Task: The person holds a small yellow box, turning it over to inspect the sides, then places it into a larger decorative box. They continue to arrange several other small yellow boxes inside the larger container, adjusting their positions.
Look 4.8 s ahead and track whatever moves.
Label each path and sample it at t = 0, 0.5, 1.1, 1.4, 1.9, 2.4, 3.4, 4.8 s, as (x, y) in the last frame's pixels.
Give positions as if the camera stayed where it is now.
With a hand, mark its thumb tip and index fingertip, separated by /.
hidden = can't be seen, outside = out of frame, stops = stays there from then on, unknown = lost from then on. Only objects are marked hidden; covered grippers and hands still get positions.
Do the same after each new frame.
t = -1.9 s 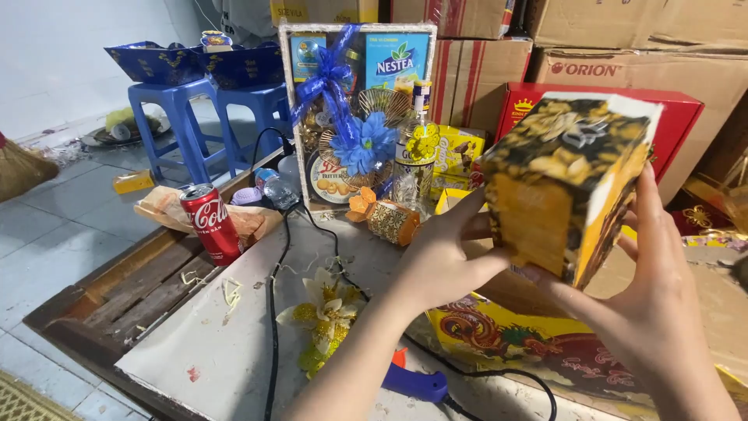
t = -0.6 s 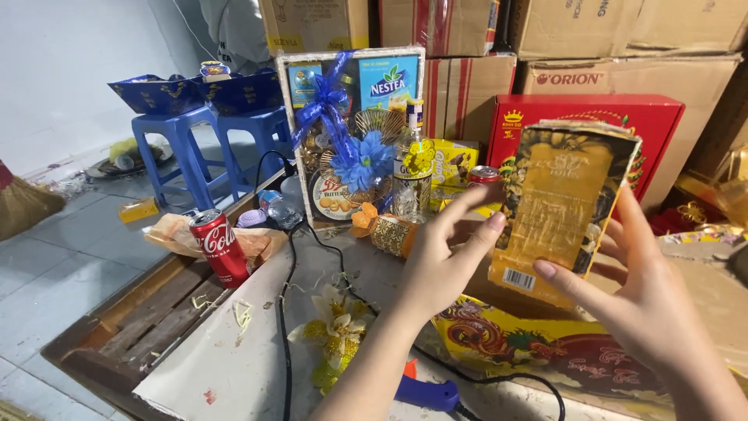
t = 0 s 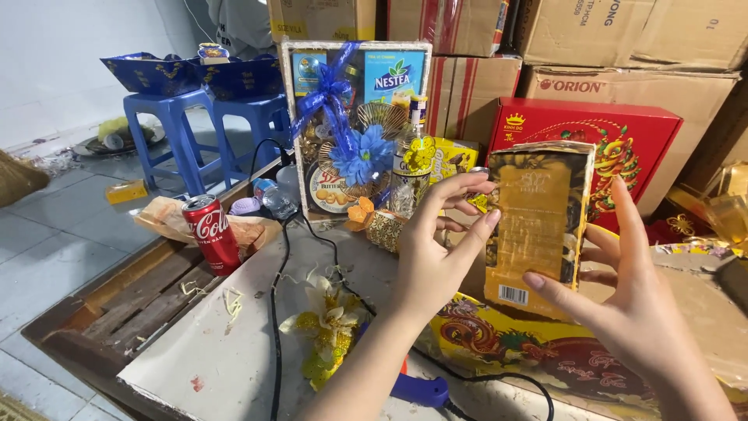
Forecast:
small yellow and black floral box: (538, 229) (534, 230) (534, 228) (533, 230) (552, 225) (547, 225) (551, 213) (537, 213)
left hand: (493, 217)/(485, 181) (484, 211)/(477, 184) (484, 212)/(479, 183) (482, 210)/(474, 186) (490, 219)/(471, 234) (468, 203)/(459, 202) (546, 272)/(550, 256) (546, 272)/(534, 252)
right hand: (535, 283)/(617, 179) (536, 287)/(619, 178) (534, 288)/(618, 179) (535, 291)/(621, 180) (547, 272)/(626, 180) (545, 277)/(630, 182) (545, 284)/(627, 185) (535, 293)/(585, 187)

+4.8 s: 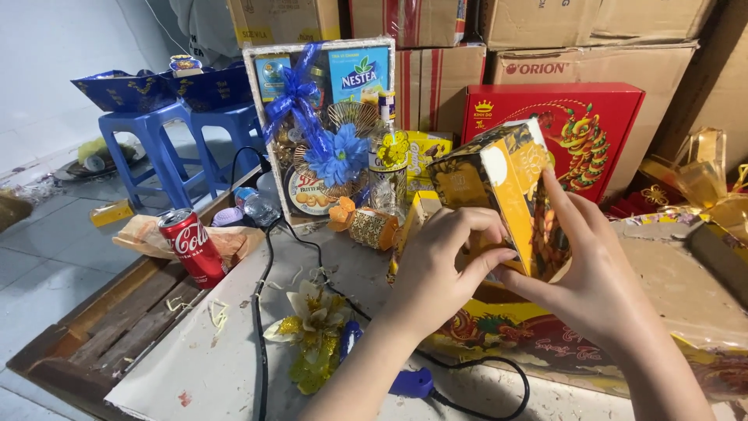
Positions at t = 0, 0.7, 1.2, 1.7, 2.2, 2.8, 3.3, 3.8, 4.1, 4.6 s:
small yellow and black floral box: (503, 196) (505, 193) (498, 200) (498, 203) (498, 204) (498, 204) (501, 196) (526, 185) (524, 188) (510, 190)
left hand: (512, 253)/(498, 235) (518, 257)/(508, 231) (509, 253)/(486, 245) (506, 251)/(464, 261) (507, 251)/(462, 265) (506, 250)/(459, 268) (525, 267)/(483, 276) (496, 237)/(478, 241) (483, 230)/(482, 218) (510, 249)/(506, 227)
right hand: (507, 274)/(545, 166) (511, 269)/(550, 168) (502, 279)/(540, 169) (500, 281)/(539, 170) (498, 281)/(541, 171) (500, 282)/(542, 173) (506, 273)/(555, 167) (516, 255)/(577, 164) (512, 255)/(575, 166) (507, 265)/(561, 169)

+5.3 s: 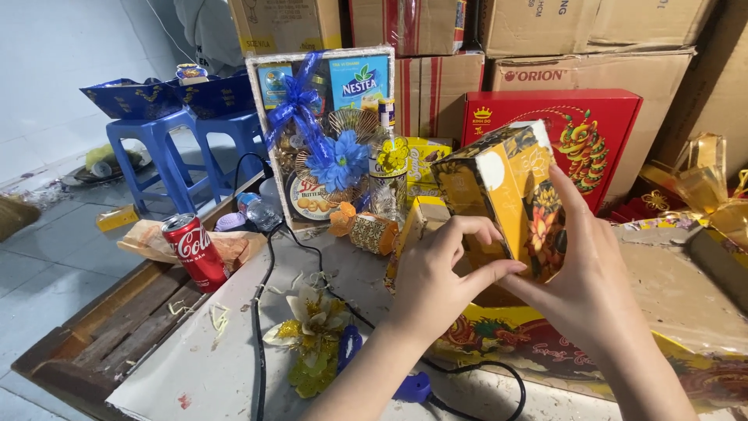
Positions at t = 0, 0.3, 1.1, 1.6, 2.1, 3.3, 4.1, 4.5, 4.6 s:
left hand: (519, 266)/(488, 238) (517, 263)/(483, 244) (513, 258)/(481, 246) (503, 245)/(472, 234) (504, 241)/(471, 239) (508, 248)/(464, 262) (509, 249)/(461, 267) stops
right hand: (500, 275)/(552, 172) (497, 275)/(549, 171) (502, 273)/(555, 171) (492, 261)/(559, 168) (497, 262)/(559, 166) (494, 267)/(549, 172) stops

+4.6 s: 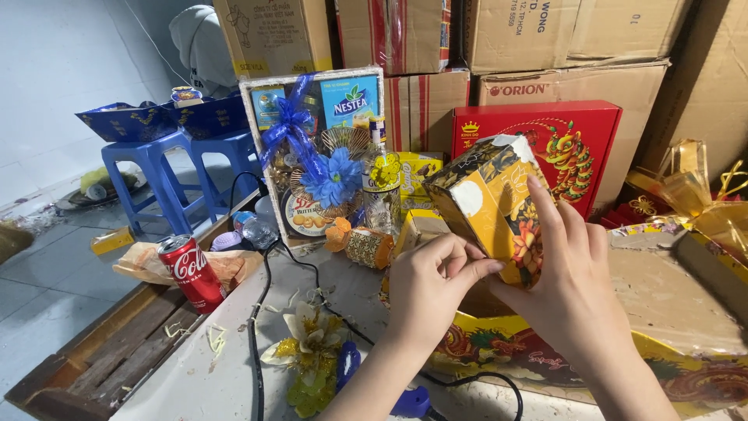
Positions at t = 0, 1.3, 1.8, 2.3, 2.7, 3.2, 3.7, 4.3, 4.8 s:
small yellow and black floral box: (496, 208) (495, 209) (495, 210) (495, 210) (497, 211) (495, 211) (501, 205) (524, 201) (485, 181)
left hand: (499, 262)/(448, 283) (500, 262)/(467, 273) (504, 264)/(474, 271) (505, 266)/(468, 280) (506, 267)/(462, 282) (507, 267)/(462, 281) (498, 271)/(471, 265) (452, 262)/(428, 172) (479, 266)/(395, 166)
right hand: (486, 280)/(532, 182) (490, 278)/(555, 172) (488, 276)/(551, 175) (489, 279)/(547, 176) (491, 279)/(545, 179) (490, 279)/(544, 176) (498, 270)/(565, 172) (521, 260)/(538, 202) (521, 252)/(574, 203)

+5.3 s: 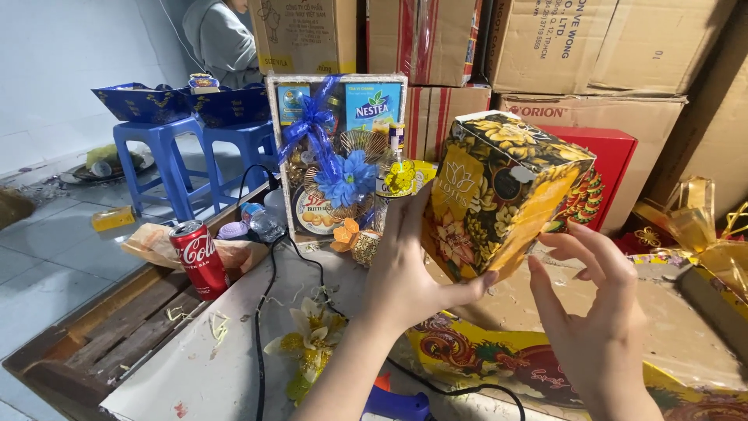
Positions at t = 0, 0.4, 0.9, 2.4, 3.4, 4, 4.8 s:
small yellow and black floral box: (504, 196) (494, 209) (494, 218) (474, 212) (499, 238) (471, 219) (480, 223)
left hand: (491, 280)/(430, 184) (478, 287)/(412, 199) (480, 288)/(425, 207) (473, 272)/(424, 204) (496, 296)/(453, 222) (476, 278)/(437, 210) (474, 287)/(439, 215)
right hand: (533, 270)/(577, 232) (524, 272)/(544, 227) (528, 268)/(545, 235) (527, 263)/(551, 238) (556, 259)/(552, 288) (524, 280)/(547, 281) (472, 309)/(533, 275)

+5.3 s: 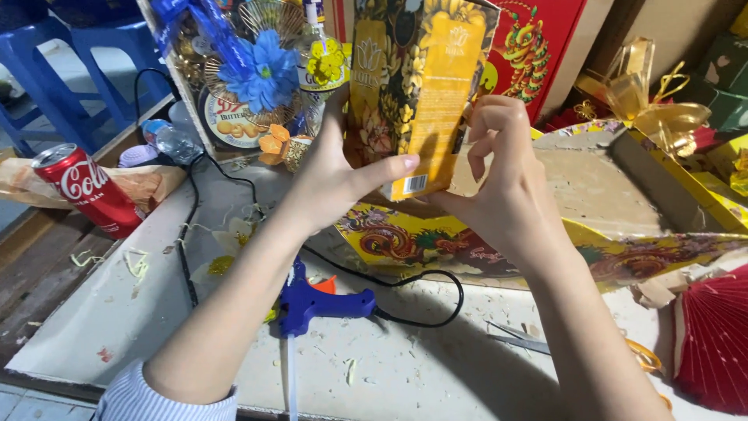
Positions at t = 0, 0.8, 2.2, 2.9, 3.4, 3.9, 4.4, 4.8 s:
small yellow and black floral box: (418, 94) (419, 99) (419, 101) (406, 92) (403, 91) (408, 95) (425, 103) (425, 96)
left hand: (412, 160)/(367, 85) (413, 162)/(372, 92) (407, 159)/(367, 102) (405, 147)/(366, 92) (404, 147)/(369, 92) (407, 151)/(354, 91) (424, 169)/(365, 103) (422, 170)/(356, 79)
right hand: (423, 193)/(474, 134) (426, 197)/(468, 149) (410, 212)/(483, 157) (432, 192)/(472, 116) (434, 187)/(479, 124) (439, 169)/(488, 118) (474, 153)/(513, 129) (481, 142)/(529, 125)

